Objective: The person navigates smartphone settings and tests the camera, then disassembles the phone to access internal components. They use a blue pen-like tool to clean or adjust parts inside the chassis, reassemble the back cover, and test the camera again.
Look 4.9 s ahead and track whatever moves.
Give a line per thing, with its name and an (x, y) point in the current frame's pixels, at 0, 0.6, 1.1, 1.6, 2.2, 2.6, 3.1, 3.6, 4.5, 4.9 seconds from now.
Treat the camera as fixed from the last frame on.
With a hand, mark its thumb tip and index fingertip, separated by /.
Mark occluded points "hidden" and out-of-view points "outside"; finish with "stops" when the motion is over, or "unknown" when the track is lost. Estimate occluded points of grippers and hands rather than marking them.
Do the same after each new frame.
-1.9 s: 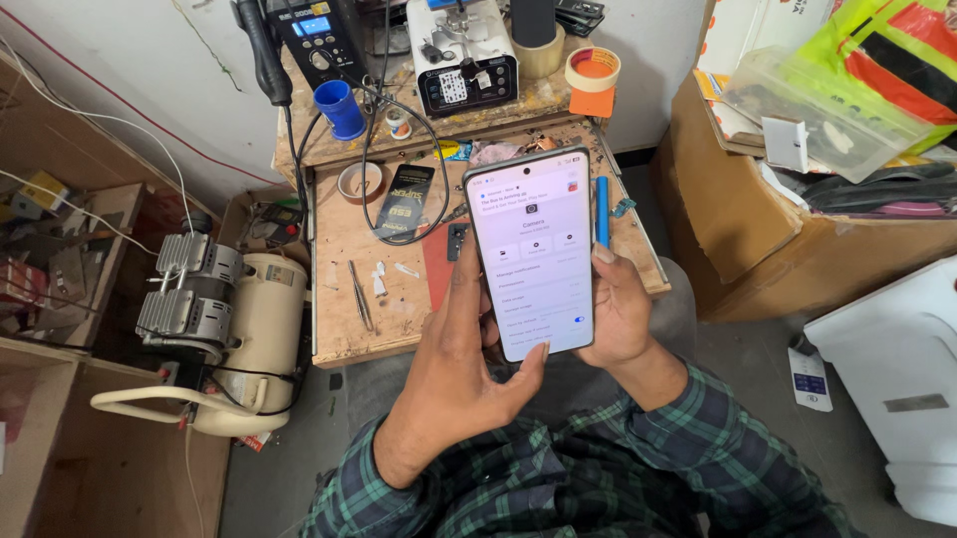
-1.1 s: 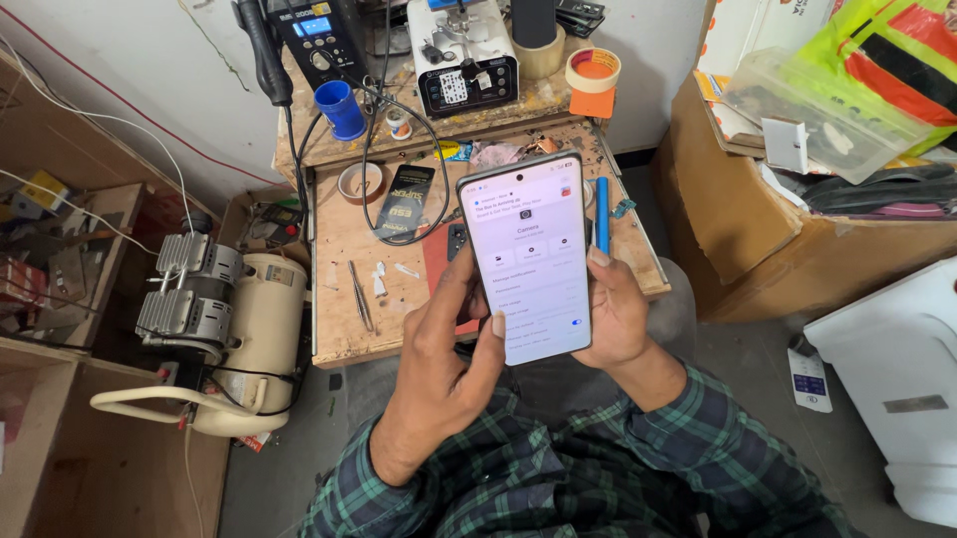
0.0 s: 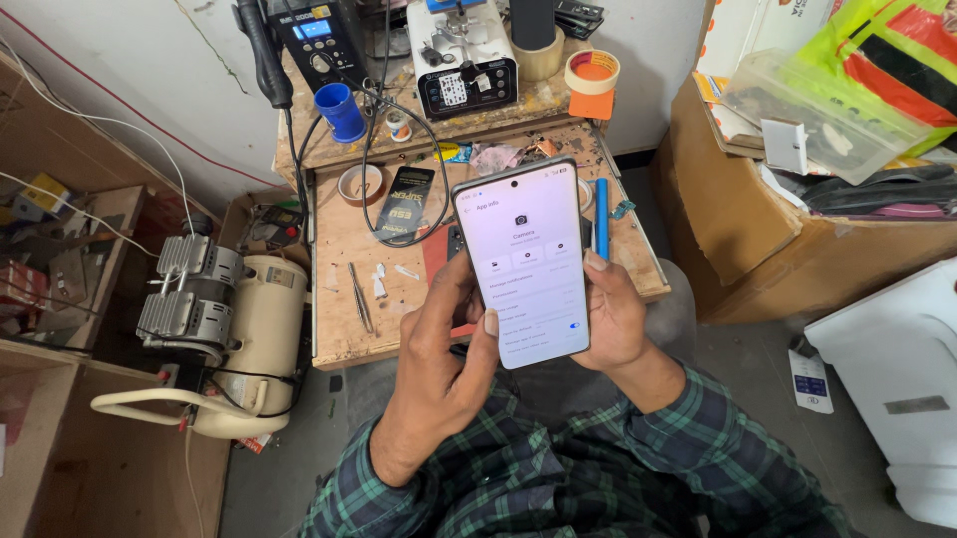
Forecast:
smartphone with open back: (525, 263) (521, 266) (483, 229) (495, 225) (480, 265) (478, 269) (481, 282) (483, 294) stops
left hand: (491, 311)/(476, 245) (489, 310)/(480, 253) (530, 321)/(411, 193) (540, 313)/(417, 182) (502, 334)/(407, 233) (512, 342)/(406, 242) (506, 357)/(414, 258) (501, 364)/(415, 276) (496, 365)/(414, 283) (494, 366)/(412, 290)
right hand: (596, 255)/(538, 251) (591, 261)/(536, 254) (566, 237)/(513, 226) (570, 224)/(516, 211) (549, 261)/(513, 246) (546, 269)/(518, 248) (545, 276)/(501, 254) (544, 292)/(503, 261) (545, 295)/(499, 270) (547, 300)/(504, 281)

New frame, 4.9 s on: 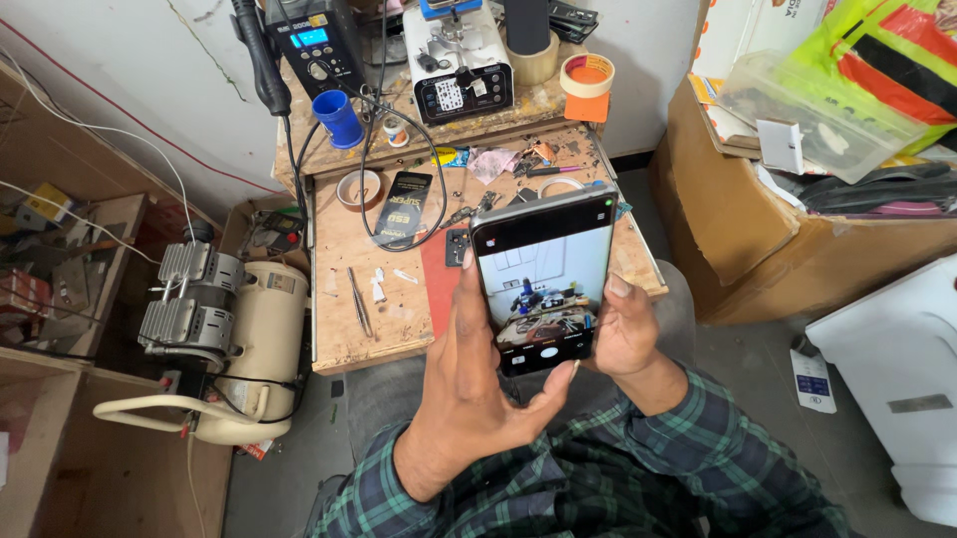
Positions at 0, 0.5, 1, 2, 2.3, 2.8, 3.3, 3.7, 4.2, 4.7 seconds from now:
smartphone with open back: (543, 281) (540, 283) (537, 285) (527, 294) (526, 297) (518, 305) (513, 308) (478, 347) (477, 348) (451, 375)
left hand: (567, 364)/(463, 258) (564, 363)/(461, 260) (545, 357)/(457, 263) (530, 356)/(450, 276) (529, 355)/(450, 277) (514, 356)/(445, 288) (494, 377)/(472, 370) (467, 387)/(466, 384) (475, 403)/(463, 382) (437, 410)/(429, 403)
right hand: (616, 281)/(558, 259) (613, 282)/(554, 261) (609, 283)/(551, 262) (599, 294)/(544, 269) (598, 294)/(542, 271) (590, 302)/(539, 276) (575, 312)/(527, 286) (528, 351)/(493, 321) (528, 349)/(493, 324) (492, 380)/(465, 354)

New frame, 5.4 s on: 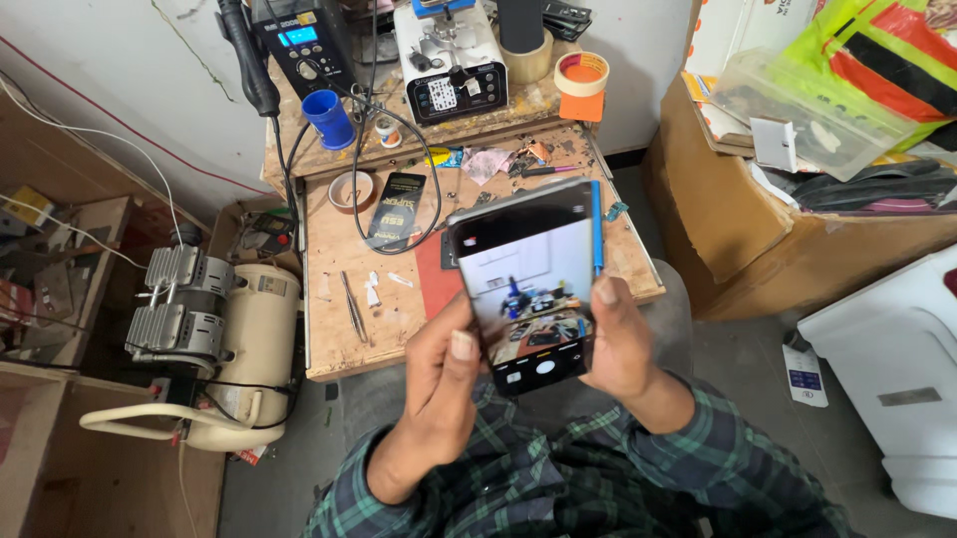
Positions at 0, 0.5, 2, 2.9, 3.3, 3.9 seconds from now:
smartphone with open back: (528, 288) (474, 295) (440, 319) (439, 316) (393, 321) (413, 317)
left hand: (466, 333)/(501, 289) (401, 310)/(469, 295) (363, 358)/(431, 326) (364, 367)/(411, 310) (289, 353)/(434, 304) (314, 355)/(431, 306)
right hand: (606, 285)/(544, 268) (562, 292)/(525, 319) (461, 460)/(463, 348) (460, 438)/(445, 361) (465, 437)/(454, 351) (472, 439)/(456, 347)

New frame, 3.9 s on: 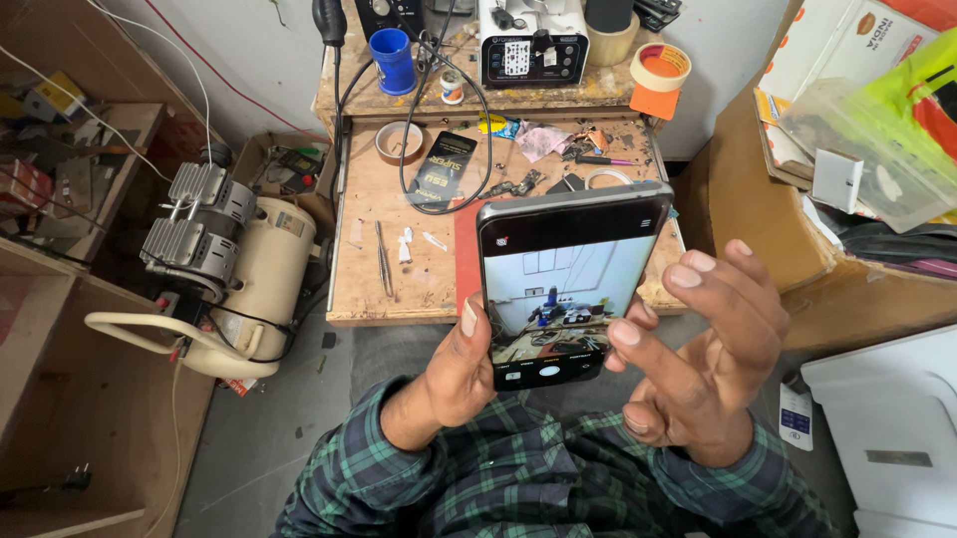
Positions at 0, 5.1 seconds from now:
right hand: (638, 411)/(622, 323) (502, 273)/(495, 201)

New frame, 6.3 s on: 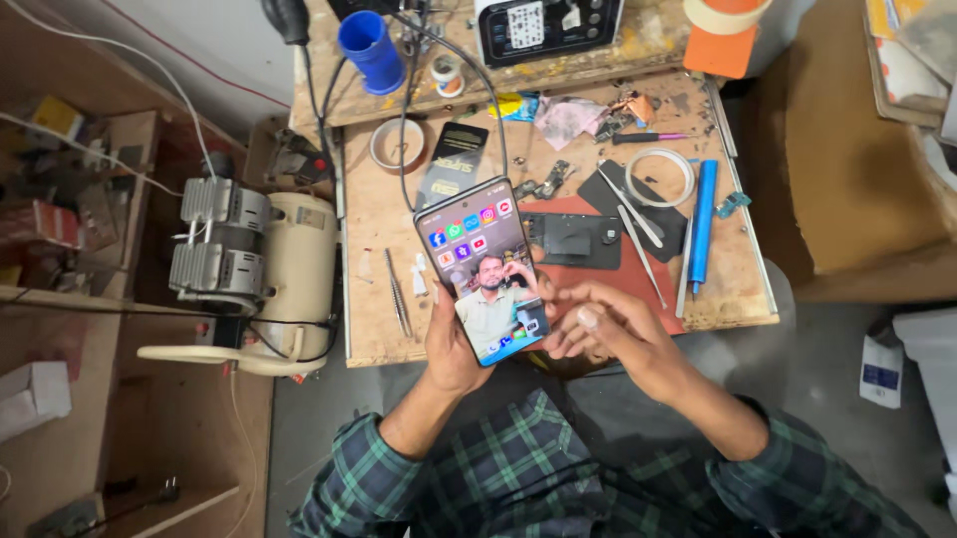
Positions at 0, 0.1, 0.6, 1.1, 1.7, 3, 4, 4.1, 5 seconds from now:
smartphone with open back: (483, 272) (483, 273) (542, 382) (568, 312) (556, 295) stops
black inner motherboard cover: hidden hidden (536, 232) (536, 232) (536, 232) (531, 226) (532, 277) (532, 280) (535, 298)
left hand: (432, 286)/(514, 253) (438, 286)/(507, 274) (492, 396)/(537, 400) (479, 305)/(477, 273) (509, 333)/(495, 263) (519, 322)/(488, 240) (501, 268)/(507, 284) (508, 266)/(507, 281) (484, 283)/(481, 289)
right hand: (588, 316)/(558, 303) (610, 314)/(580, 308) (609, 378)/(553, 374) (600, 349)/(569, 298) (585, 329)/(557, 286) (526, 240)/(525, 193) (533, 275)/(527, 263) (533, 289)/(524, 259) (536, 281)/(529, 264)

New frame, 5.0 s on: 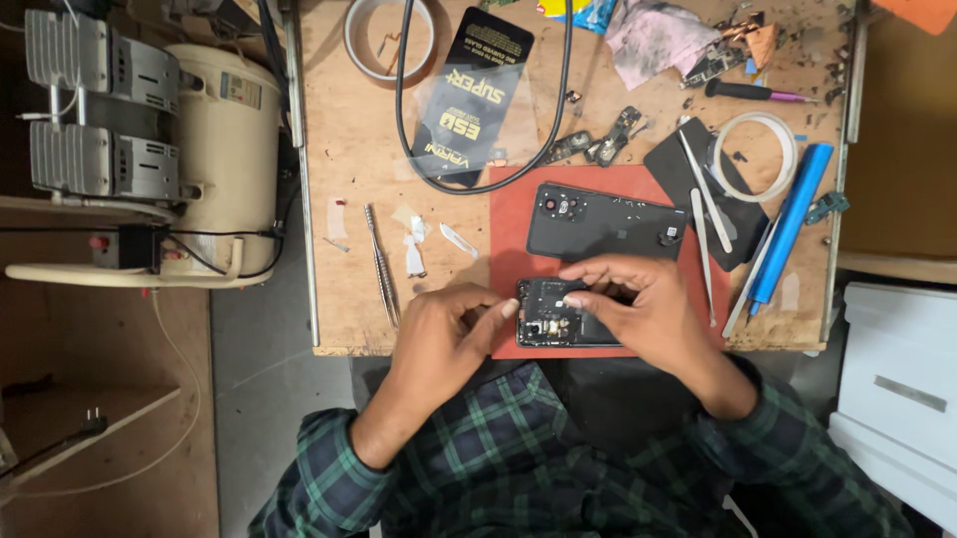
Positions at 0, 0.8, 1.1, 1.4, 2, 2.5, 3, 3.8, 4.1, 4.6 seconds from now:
left hand: (509, 308)/(502, 311) (519, 361)/(510, 300) (519, 360)/(511, 299) (518, 360)/(511, 303) (520, 358)/(520, 316) (520, 359)/(525, 320) (520, 356)/(521, 320) (527, 350)/(525, 323) stops
right hand: (570, 300)/(562, 274) (547, 306)/(555, 283) (547, 304)/(556, 287) (540, 295)/(556, 289) (539, 297)/(551, 288) (542, 297)/(559, 291) (555, 326)/(560, 289) (551, 330)/(563, 302) (551, 333)/(559, 292) (609, 272)/(629, 204)

